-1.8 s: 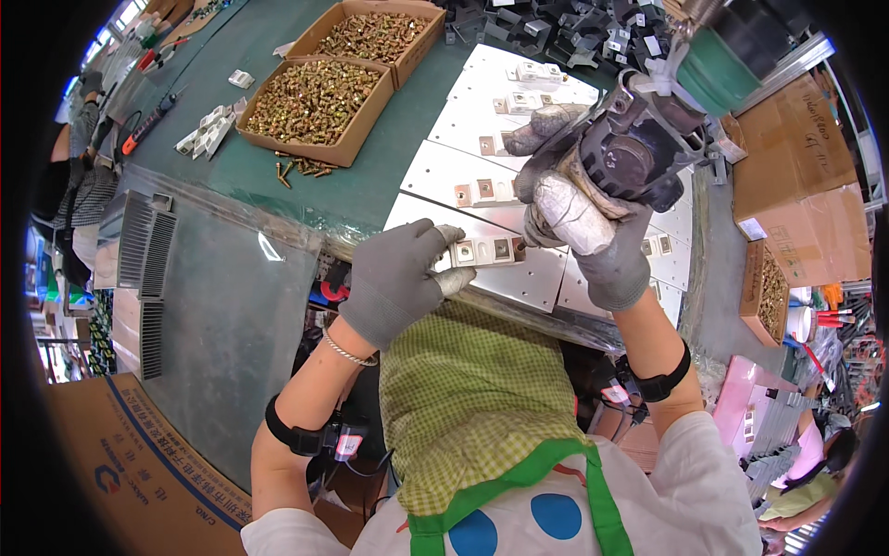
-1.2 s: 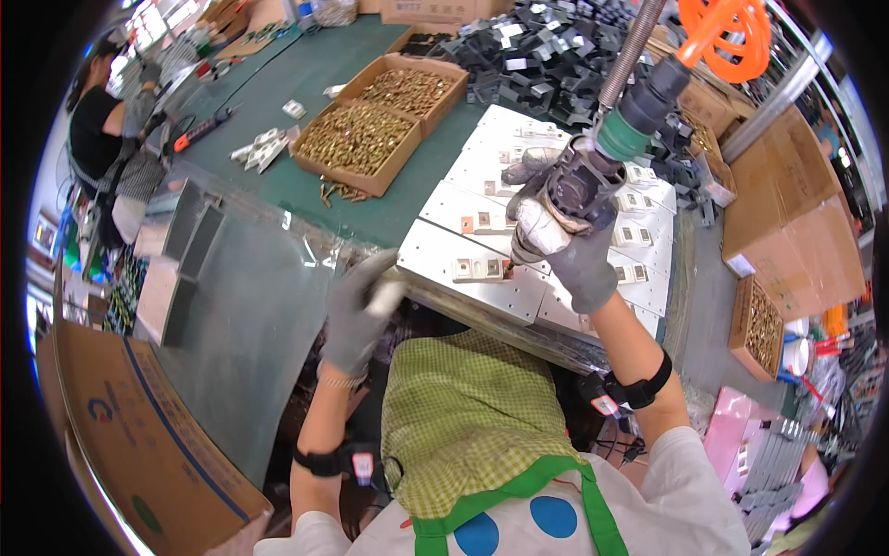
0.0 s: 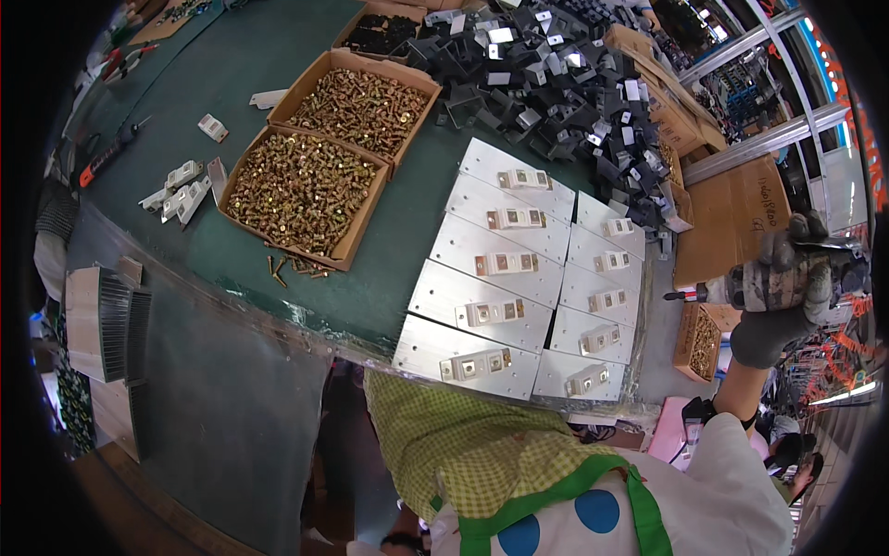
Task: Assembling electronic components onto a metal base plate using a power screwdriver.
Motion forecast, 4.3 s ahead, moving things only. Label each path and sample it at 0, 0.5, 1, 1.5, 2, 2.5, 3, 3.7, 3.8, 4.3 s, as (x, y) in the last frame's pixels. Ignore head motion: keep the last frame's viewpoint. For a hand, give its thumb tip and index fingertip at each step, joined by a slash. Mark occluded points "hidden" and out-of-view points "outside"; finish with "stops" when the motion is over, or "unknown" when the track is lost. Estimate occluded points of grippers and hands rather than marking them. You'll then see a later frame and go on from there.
tape-wrapped pneumatic screwdriver: (778, 282) (705, 408) (724, 402) (716, 394) (705, 398) (702, 394) (697, 377) (694, 374) stops
left hand: (354, 421)/(357, 415) (467, 444)/(474, 431) (606, 388)/(602, 395) (602, 382)/(604, 396) (606, 380)/(604, 394) (604, 396)/(580, 379) (569, 399)/(566, 373) stops
right hand: (820, 278)/(807, 214) (727, 412)/(731, 369) (747, 411)/(752, 362) (733, 374)/(726, 332) (707, 356)/(694, 321) (683, 352)/(666, 327) (671, 379)/(679, 326) (671, 388)/(673, 332) (670, 384)/(672, 329) (662, 384)/(670, 331)

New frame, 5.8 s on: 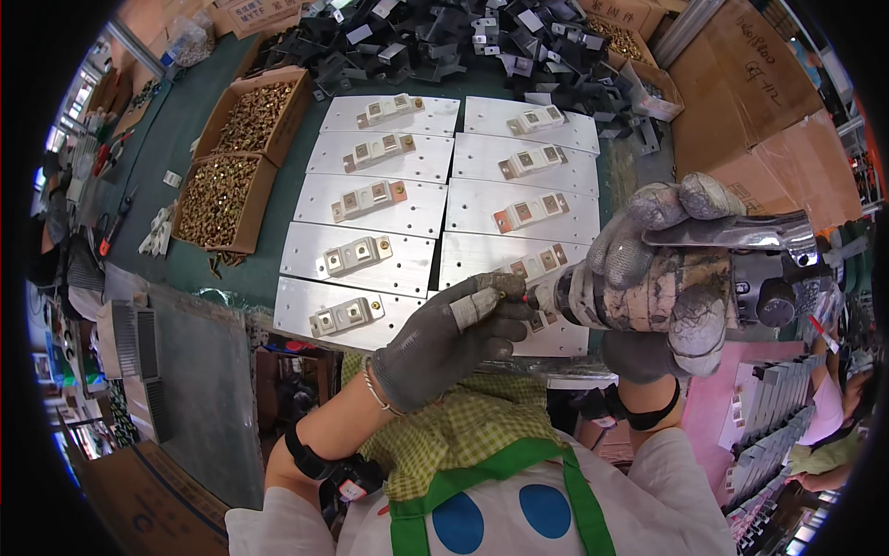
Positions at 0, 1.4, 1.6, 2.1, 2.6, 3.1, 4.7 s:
tape-wrapped pneumatic screwdriver: (681, 289) (684, 223) (677, 217) (664, 213) (709, 210) (703, 252) (679, 157)
left hand: (487, 287)/(520, 283) (513, 297)/(502, 260) (514, 296)/(503, 260) (516, 295)/(506, 262) (489, 248)/(490, 238) (490, 266)/(513, 274) (510, 243)/(496, 203)
right hand: (704, 364)/(705, 210) (656, 222)/(644, 149) (631, 224)/(631, 154) (621, 223)/(614, 159) (712, 200)/(668, 157) (781, 252)/(728, 119) (668, 159)/(647, 119)

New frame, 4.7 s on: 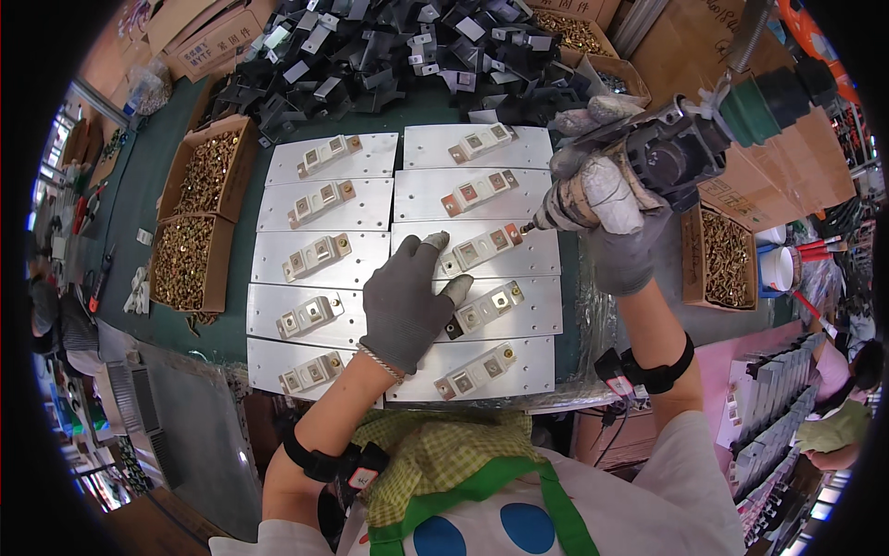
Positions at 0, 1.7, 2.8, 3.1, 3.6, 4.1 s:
tape-wrapped pneumatic screwdriver: (639, 170) (597, 160) (664, 241) (663, 244) (674, 228) (664, 139)
left hand: (463, 281)/(444, 241) (472, 273)/(457, 246) (429, 275)/(468, 272) (431, 265)/(467, 269) (455, 247)/(483, 264) (464, 205)/(455, 190)
right hand: (626, 174)/(599, 128) (531, 176)/(535, 116) (754, 261)/(655, 78) (746, 262)/(662, 89) (742, 236)/(680, 101) (719, 172)/(670, 77)

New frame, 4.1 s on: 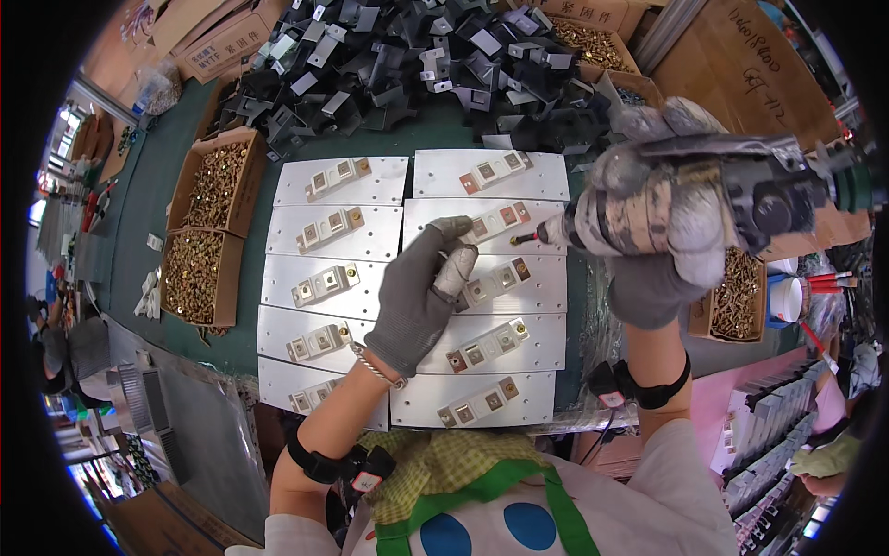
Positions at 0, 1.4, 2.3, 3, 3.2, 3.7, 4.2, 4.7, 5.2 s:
tape-wrapped pneumatic screwdriver: (688, 208) (600, 131) (651, 201) (642, 189) (697, 216) (726, 230) (688, 118) (608, 78) (594, 70)
left hand: (474, 249)/(466, 226) (480, 252)/(468, 223) (202, 274)/(192, 252) (169, 253)/(174, 247) (304, 216)/(327, 212) (465, 197)/(490, 242) (458, 160)/(459, 188) (492, 198)/(477, 169) (491, 198)/(477, 171)
right hand: (739, 250)/(704, 140) (531, 150)/(547, 96) (676, 195)/(640, 119) (662, 184)/(632, 88) (758, 221)/(696, 61) (769, 293)/(748, 95) (666, 99)/(660, 58) (567, 74)/(580, 45) (553, 74)/(572, 48)

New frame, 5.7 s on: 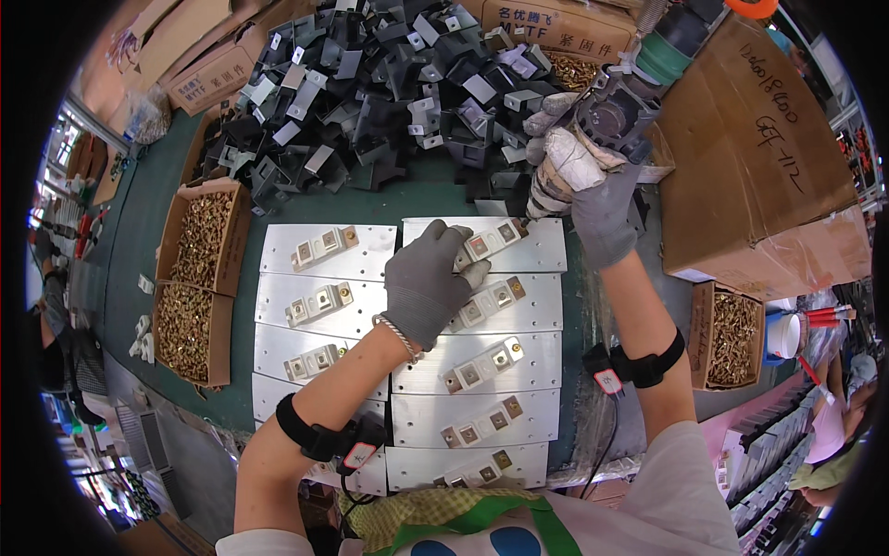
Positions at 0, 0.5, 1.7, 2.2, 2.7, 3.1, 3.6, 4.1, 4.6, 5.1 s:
tape-wrapped pneumatic screwdriver: (597, 135) (584, 139) (646, 273) (624, 212) (528, 179) (517, 173) (509, 176) (573, 169) (610, 241) (636, 253)
handful of brass screws: hidden hidden hidden hidden hidden hidden hidden hidden (195, 323) (159, 330)
left hand: (482, 265)/(468, 238) (480, 265)/(468, 238) (422, 300)/(452, 297) (414, 262)/(444, 272) (414, 262)/(436, 261) (421, 261)/(441, 261) (211, 279)/(232, 260) (207, 340)/(188, 314) (191, 316)/(190, 308) (151, 328)/(152, 318)
right hand: (566, 131)/(557, 110) (527, 146)/(543, 121) (692, 280)/(640, 204) (608, 198)/(532, 159) (455, 194)/(489, 131) (490, 172)/(473, 138) (466, 168)/(477, 132) (578, 128)/(567, 75) (632, 213)/(616, 128) (663, 225)/(635, 150)

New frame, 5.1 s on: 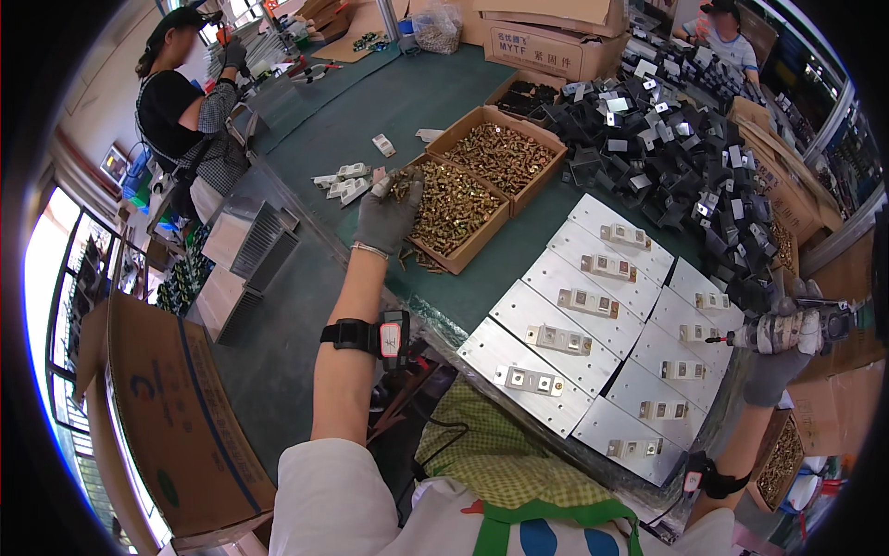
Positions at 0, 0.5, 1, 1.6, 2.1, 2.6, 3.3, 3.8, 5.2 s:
tape-wrapped pneumatic screwdriver: (792, 331) (783, 348) (797, 388) (784, 345) (760, 310) (765, 311) (762, 404) (752, 360) (743, 455)
handful of brass screws: (401, 185) (495, 220) (656, 374) (641, 376) (617, 374) (623, 375) (638, 391) (618, 399) (630, 426)
left hand: (395, 176)/(403, 170) (484, 207)/(501, 199) (669, 351)/(678, 359) (651, 356)/(660, 358) (633, 352)/(640, 358) (631, 355)/(639, 364) (644, 360)/(653, 387) (621, 388)/(629, 389) (627, 415)/(636, 424)
right hand: (810, 316)/(807, 283) (810, 339)/(806, 295) (827, 387)/(828, 314) (775, 328)/(779, 290) (736, 293)/(753, 269) (742, 300)/(760, 277) (796, 381)/(788, 319) (726, 347)/(745, 313) (767, 414)/(750, 365)

